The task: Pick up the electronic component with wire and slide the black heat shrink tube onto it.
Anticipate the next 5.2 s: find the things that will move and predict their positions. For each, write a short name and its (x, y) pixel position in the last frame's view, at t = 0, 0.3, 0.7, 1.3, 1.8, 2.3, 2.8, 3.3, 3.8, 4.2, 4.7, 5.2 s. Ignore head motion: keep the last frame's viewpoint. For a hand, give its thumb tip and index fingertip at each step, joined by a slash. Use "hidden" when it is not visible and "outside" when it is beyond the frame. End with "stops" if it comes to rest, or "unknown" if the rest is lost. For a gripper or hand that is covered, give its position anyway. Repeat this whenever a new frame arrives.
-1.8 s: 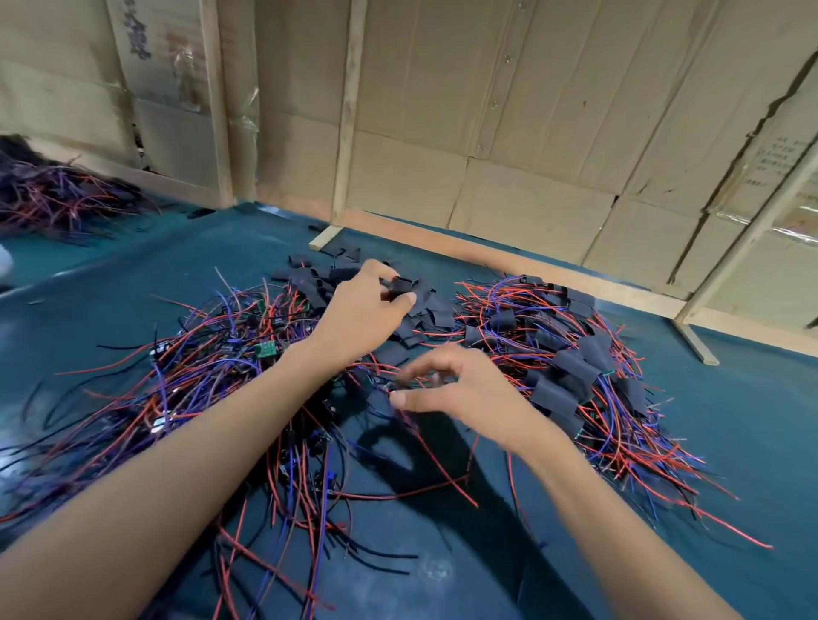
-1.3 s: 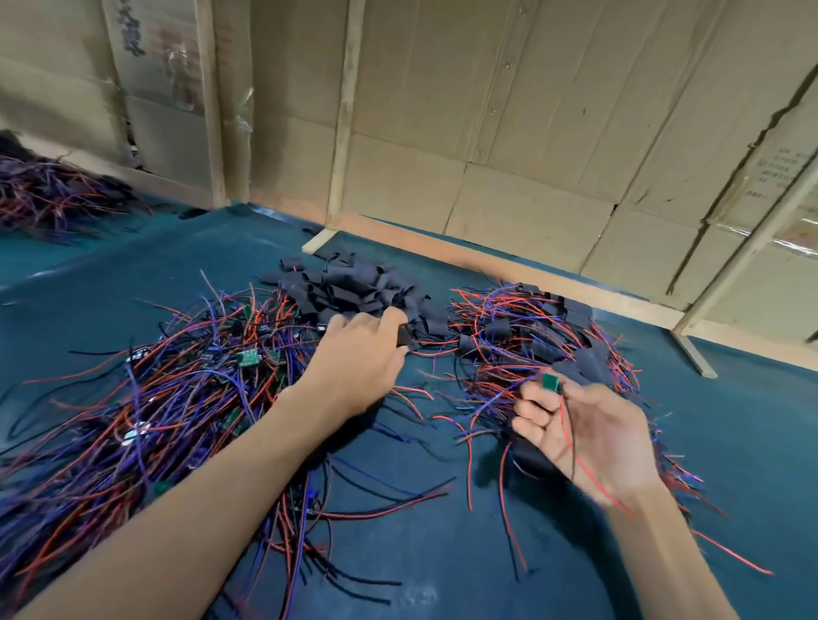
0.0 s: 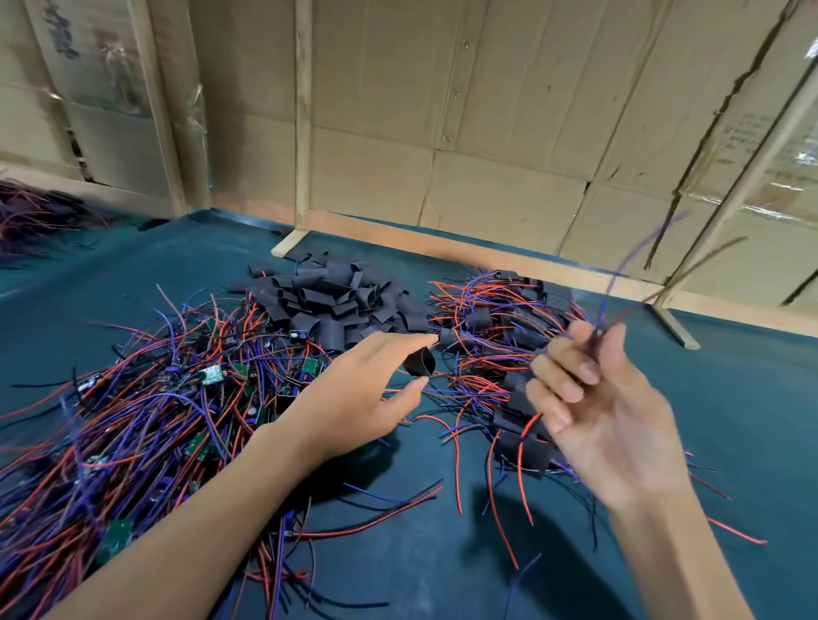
black heat shrink tube: (419, 362) (416, 351) (407, 344) (412, 364) (417, 381) hidden hidden hidden (419, 405) stops
small green circuit board with wires: (575, 371) (569, 384) (545, 406) (525, 419) (499, 429) (518, 423) (481, 419) (470, 429) (492, 419) (482, 427) (478, 435) (480, 434)
left hand: (420, 381)/(432, 333) (419, 375)/(429, 323) (416, 368)/(423, 317) (451, 386)/(453, 306) (454, 393)/(424, 390) (446, 394)/(424, 392) (453, 410)/(431, 410) (450, 419)/(431, 418) (462, 435)/(421, 405) (456, 431)/(425, 404) (449, 417)/(418, 402) (438, 415)/(425, 402)
right hand: (604, 328)/(565, 334) (540, 355)/(529, 349) (507, 375)/(498, 368) (489, 390)/(480, 399) (463, 416)/(442, 409) (476, 405)/(465, 409) (474, 418)/(474, 427) (458, 412)/(448, 444) (454, 408)/(446, 412) (441, 419)/(433, 424) (443, 441)/(458, 449) (445, 426)/(434, 434)

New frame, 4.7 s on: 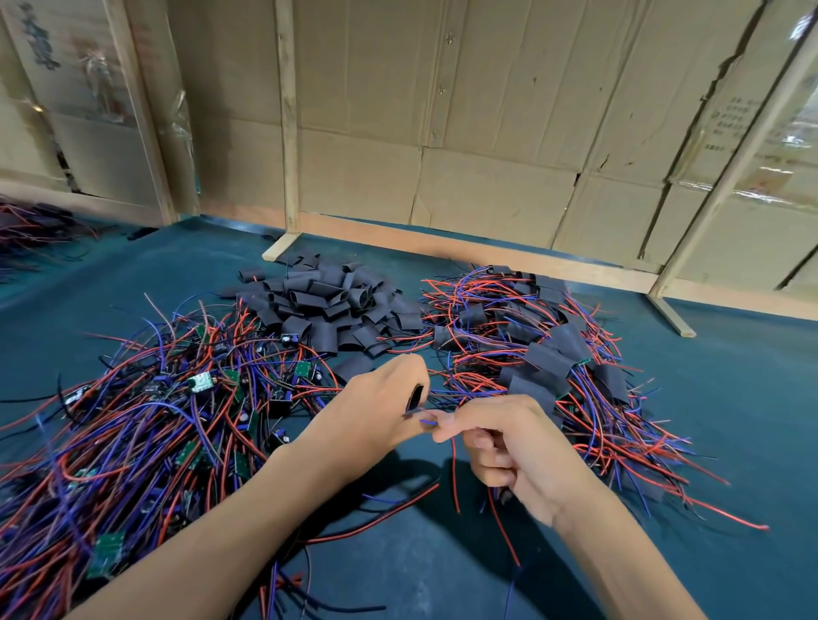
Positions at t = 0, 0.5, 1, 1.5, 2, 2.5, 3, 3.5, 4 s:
black heat shrink tube: (414, 398) (418, 403) hidden hidden hidden hidden (412, 404) (439, 408) (435, 397)
small green circuit board with wires: (473, 432) (474, 431) (467, 428) (456, 432) (477, 413) (466, 430) (468, 403) (470, 389) (453, 398)
left hand: (443, 415)/(411, 400) (432, 413)/(418, 401) (437, 411)/(418, 410) (417, 391)/(398, 397) (399, 362)/(373, 372) (431, 419)/(414, 416) (427, 403)/(402, 399) (451, 420)/(462, 359) (447, 407)/(457, 369)
right hand: (437, 439)/(452, 447) (438, 424)/(428, 432) (425, 426)/(429, 437) (423, 434)/(429, 386) (449, 401)/(452, 421) (433, 423)/(429, 423) (443, 407)/(452, 412) (478, 387)/(470, 380) (467, 395)/(457, 384)

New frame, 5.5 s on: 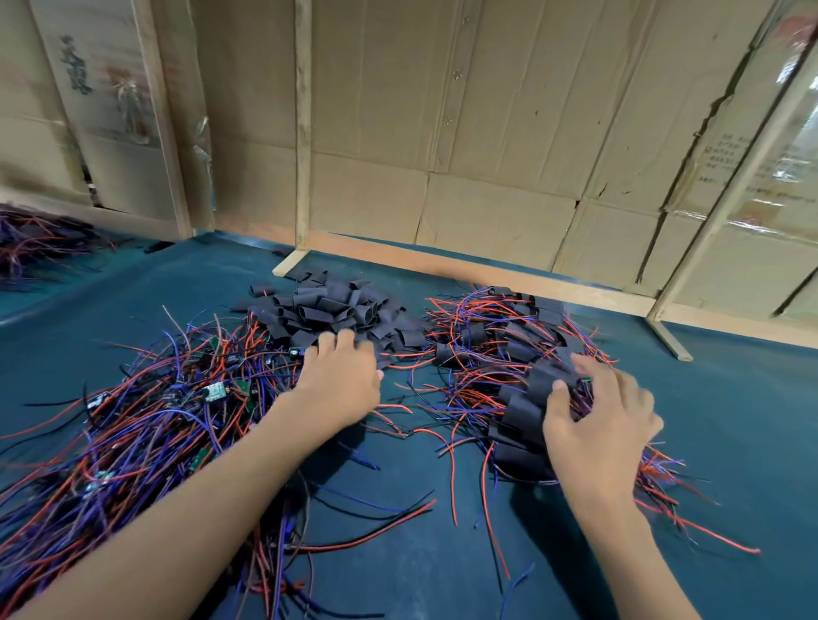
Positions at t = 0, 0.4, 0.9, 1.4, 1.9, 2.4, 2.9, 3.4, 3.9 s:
small green circuit board with wires: hidden hidden hidden hidden (223, 392) (221, 388) (337, 313) (397, 364) (464, 397)
left hand: (378, 368)/(362, 345) (366, 358)/(360, 345) (383, 358)/(358, 331) (488, 431)/(488, 355) (285, 395)/(293, 383) (299, 333)/(300, 352) (342, 198)/(334, 205) (401, 249)/(416, 261) (438, 330)/(454, 326)
right hand: (562, 389)/(572, 365) (525, 396)/(516, 378) (517, 403)/(505, 388) (492, 395)/(489, 423) (492, 397)/(472, 396) (496, 393)/(469, 396) (501, 394)/(468, 392) (486, 400)/(467, 378) (489, 386)/(465, 392)

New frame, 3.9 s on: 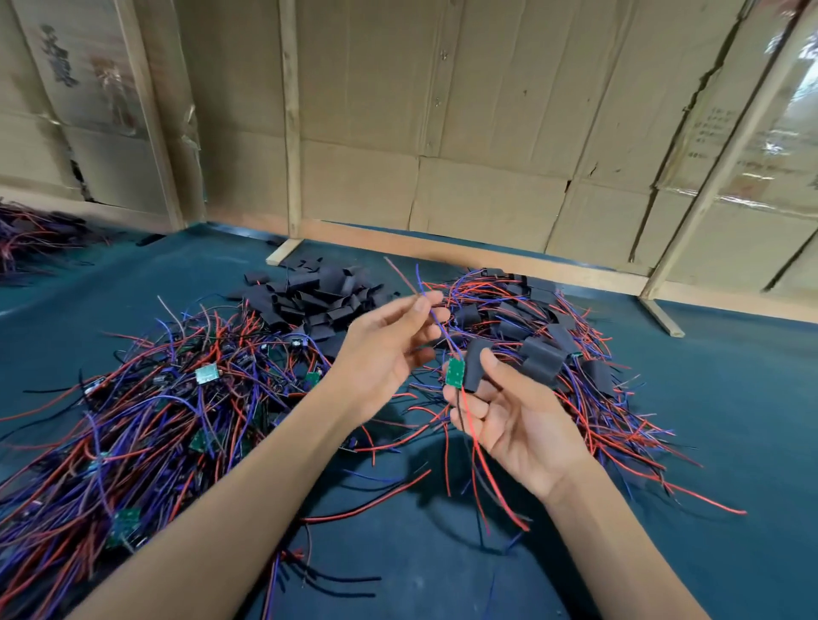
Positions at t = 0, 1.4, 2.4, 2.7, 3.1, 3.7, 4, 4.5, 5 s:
black heat shrink tube: (476, 364) (505, 341) (498, 357) (496, 353) (546, 342) (554, 342) (576, 337) (515, 346) (491, 357)
small green circuit board with wires: (455, 372) (402, 418) (424, 415) (443, 400) (448, 409) (468, 423) (452, 384) (466, 373) (468, 370)
left hand: (428, 307)/(444, 303) (467, 360)/(482, 349) (465, 373)/(466, 382) (473, 382)/(471, 363) (475, 407)/(460, 383) (482, 431)/(463, 410) (459, 396)/(451, 382) (472, 385)/(474, 360) (472, 377)/(454, 378)
right hand: (478, 359)/(456, 366) (510, 345)/(498, 352) (496, 357)/(500, 376) (489, 355)/(502, 372) (541, 341)/(553, 347) (552, 340)/(566, 348) (572, 333)/(584, 342) (514, 343)/(526, 365) (490, 355)/(496, 379)

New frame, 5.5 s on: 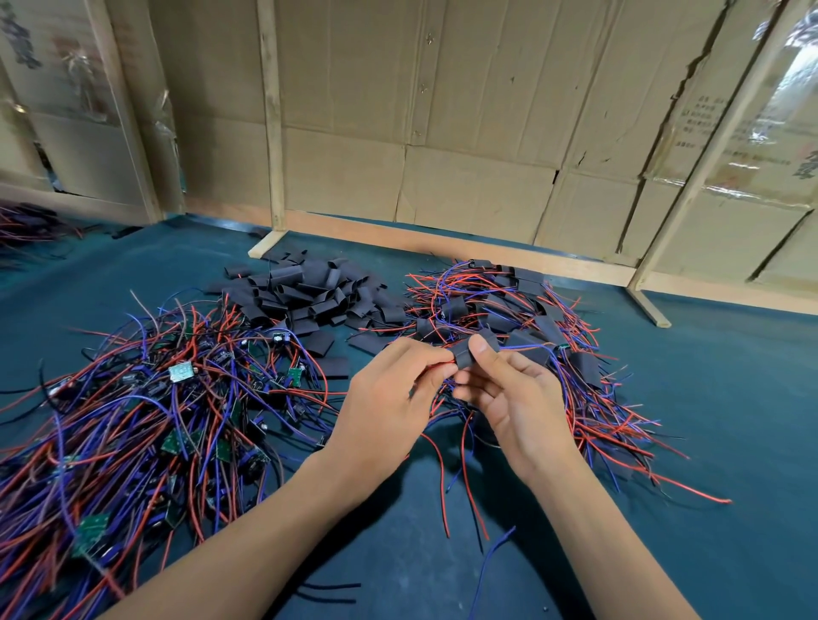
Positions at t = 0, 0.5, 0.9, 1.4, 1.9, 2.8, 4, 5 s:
black heat shrink tube: (474, 350) (528, 350) (531, 349) (536, 356) stops
small green circuit board with wires: (460, 358) (528, 355) (527, 353) (530, 359) stops
black heat shrink tube: hidden hidden hidden hidden (357, 361) (460, 388) (445, 363) (455, 365)
small green circuit board with wires: hidden hidden hidden hidden hidden hidden (336, 417) (402, 215)
left hand: (443, 364)/(445, 356) (392, 322)/(368, 304) (345, 322)/(329, 310) (337, 326)/(327, 321) (362, 379)/(351, 360) (340, 402)/(344, 392) (334, 426)/(356, 400) (405, 224)/(408, 223)
right hand: (472, 349)/(477, 368) (545, 319)/(562, 357) (556, 326)/(559, 360) (455, 365)/(481, 412) (413, 391)/(452, 437) (455, 370)/(469, 389) (440, 369)/(436, 347) (458, 361)/(447, 343)

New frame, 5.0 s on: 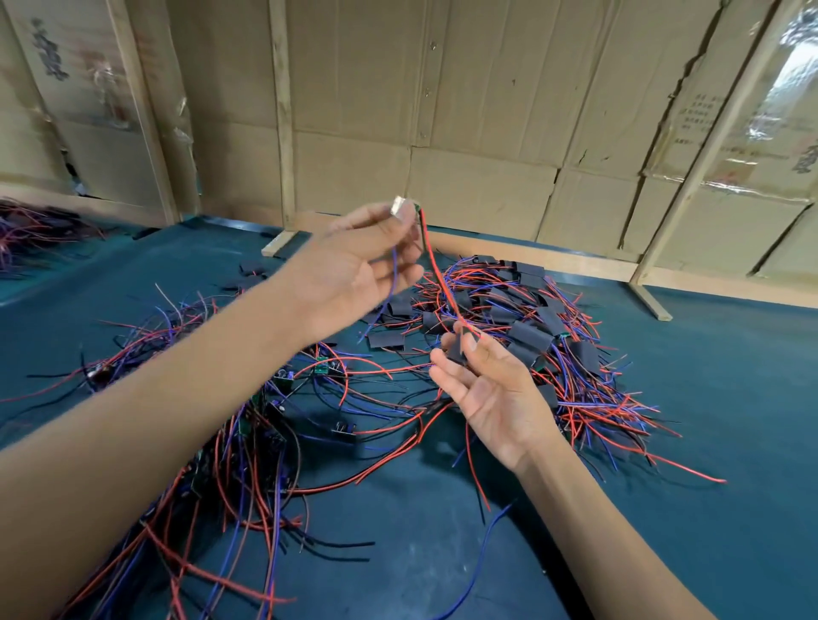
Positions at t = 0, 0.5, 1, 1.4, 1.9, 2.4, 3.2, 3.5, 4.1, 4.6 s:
black heat shrink tube: (459, 349) (479, 339) (494, 342) (500, 340) (503, 352) (530, 356) (499, 332) (502, 330) (505, 340) (488, 343)
small green circuit board with wires: (409, 208) (439, 321) (452, 329) (460, 357) (456, 353) (440, 379) (429, 366) (427, 368) (430, 374) (438, 376)
left hand: (412, 216)/(414, 215) (453, 328)/(456, 338) (454, 349)/(464, 314) (473, 360)/(473, 344) (467, 354)/(468, 351) (449, 380)/(475, 359) (462, 336)/(476, 329) (463, 338)/(476, 327) (466, 348)/(478, 333) (468, 355)/(476, 345)
right hand: (462, 345)/(452, 329) (473, 339)/(467, 328) (493, 332)/(477, 324) (495, 332)/(484, 329) (474, 343)/(466, 332) (527, 309)/(500, 329) (495, 336)/(480, 309) (501, 328)/(490, 303) (497, 328)/(497, 310) (488, 328)/(475, 309)

